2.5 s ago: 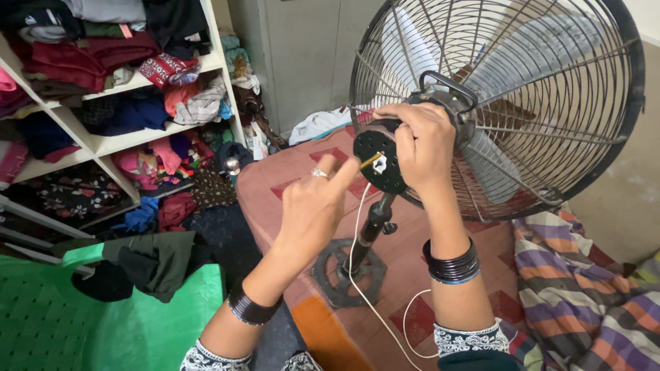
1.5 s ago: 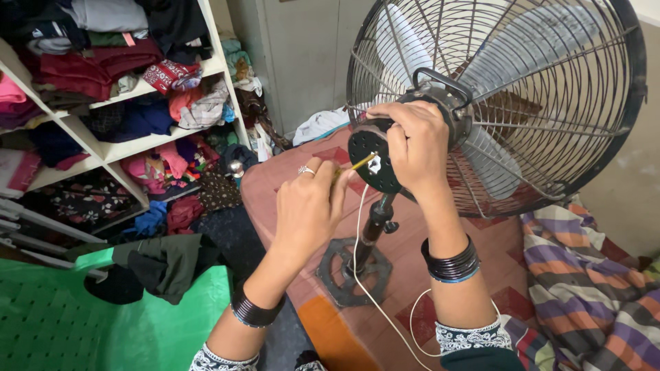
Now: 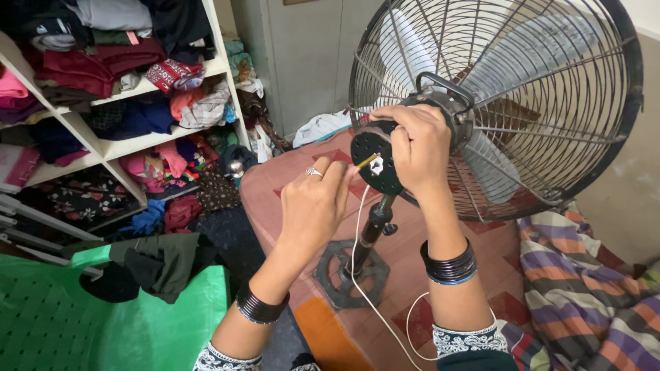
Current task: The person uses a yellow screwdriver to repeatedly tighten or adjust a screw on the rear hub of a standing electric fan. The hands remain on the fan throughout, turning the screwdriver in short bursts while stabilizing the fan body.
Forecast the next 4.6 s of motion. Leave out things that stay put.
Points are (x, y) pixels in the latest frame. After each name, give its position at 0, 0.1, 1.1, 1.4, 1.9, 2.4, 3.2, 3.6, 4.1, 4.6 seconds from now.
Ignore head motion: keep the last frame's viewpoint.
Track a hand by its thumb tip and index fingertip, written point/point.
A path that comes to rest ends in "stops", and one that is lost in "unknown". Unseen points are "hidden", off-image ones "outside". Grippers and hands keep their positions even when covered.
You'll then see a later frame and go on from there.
yellow screwdriver: (361, 165) (360, 166) (358, 168) (356, 171) (359, 170) (347, 198) (345, 192) (347, 194) (348, 194) (359, 186)
left hand: (356, 175)/(342, 173) (357, 175)/(345, 171) (356, 176)/(344, 173) (360, 180)/(351, 170) (354, 182)/(352, 166) (346, 206)/(345, 191) (339, 206)/(348, 188) (337, 211)/(351, 189) (336, 210)/(350, 189) (349, 206)/(347, 187)

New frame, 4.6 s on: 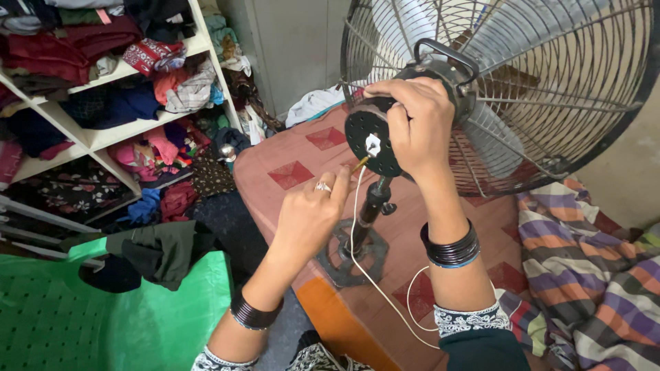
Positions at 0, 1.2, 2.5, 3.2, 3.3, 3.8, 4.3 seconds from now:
yellow screwdriver: (357, 166) (342, 172) (350, 164) (347, 168) (348, 166) (355, 163) (353, 162)
left hand: (347, 187)/(344, 168) (341, 184)/(331, 179) (350, 169)/(332, 173) (345, 178)/(333, 169) (345, 178)/(331, 172) (349, 167)/(332, 179) (353, 171)/(334, 176)

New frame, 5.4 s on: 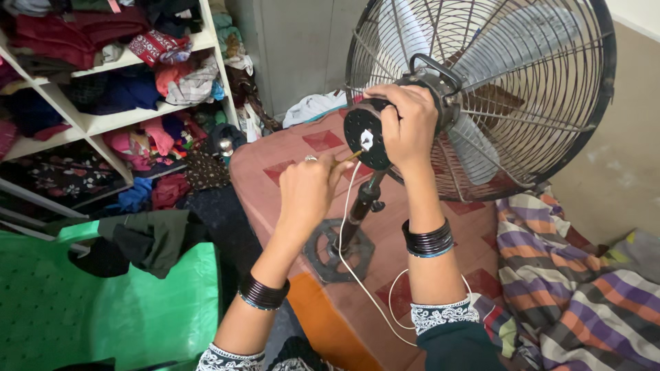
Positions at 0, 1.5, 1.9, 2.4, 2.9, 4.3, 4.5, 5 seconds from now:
yellow screwdriver: (349, 159) (345, 166) (344, 170) (344, 171) (345, 172) (346, 166) (346, 166) (341, 171)
left hand: (351, 163)/(329, 169) (350, 171)/(334, 170) (350, 174)/(336, 171) (351, 177)/(336, 170) (352, 176)/(337, 168) (345, 171)/(335, 172) stops

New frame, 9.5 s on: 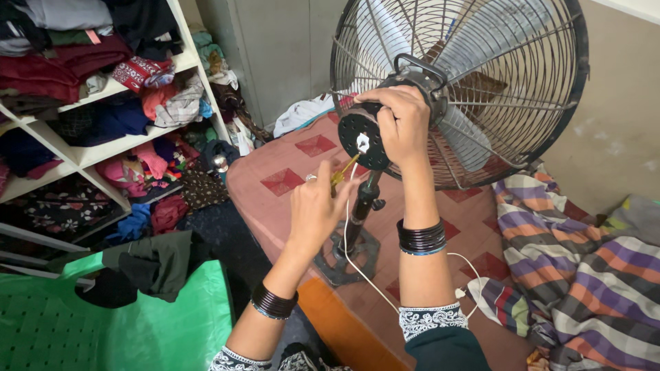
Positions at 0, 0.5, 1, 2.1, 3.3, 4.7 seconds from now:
yellow screwdriver: (342, 173) (344, 170) (342, 174) (342, 176) (333, 180) (349, 162)
left hand: (351, 180)/(334, 173) (350, 177)/(336, 167) (349, 181)/(336, 169) (349, 181)/(336, 172) (337, 184)/(329, 182) (358, 157)/(353, 156)

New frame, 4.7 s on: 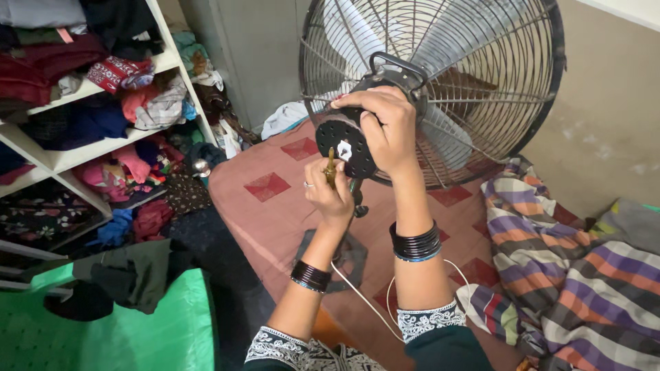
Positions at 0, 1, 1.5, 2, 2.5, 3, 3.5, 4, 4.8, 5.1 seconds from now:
yellow screwdriver: (330, 168) (411, 115) (483, 174) (418, 194) (423, 199) (423, 195) (425, 193) (422, 190) (418, 180) (424, 191)
black standing electric fan: (394, 96) (366, 94) (354, 103) (346, 103) (344, 103) (343, 103) (346, 103) (349, 102) stops
left hand: (340, 163)/(334, 162) (406, 124)/(396, 106) (435, 133)/(421, 122) (420, 109)/(416, 107) (417, 109)/(413, 109) (416, 109)/(413, 108) (420, 111)/(417, 108) (423, 114)/(416, 110) (424, 114)/(417, 110) (423, 114)/(422, 103)
right hand: (367, 112)/(343, 103) (410, 115)/(405, 95) (526, 161)/(481, 157) (419, 203)/(419, 184) (417, 201)/(420, 180) (417, 198)/(421, 177) (423, 191)/(426, 185) (417, 196)/(424, 179) stops

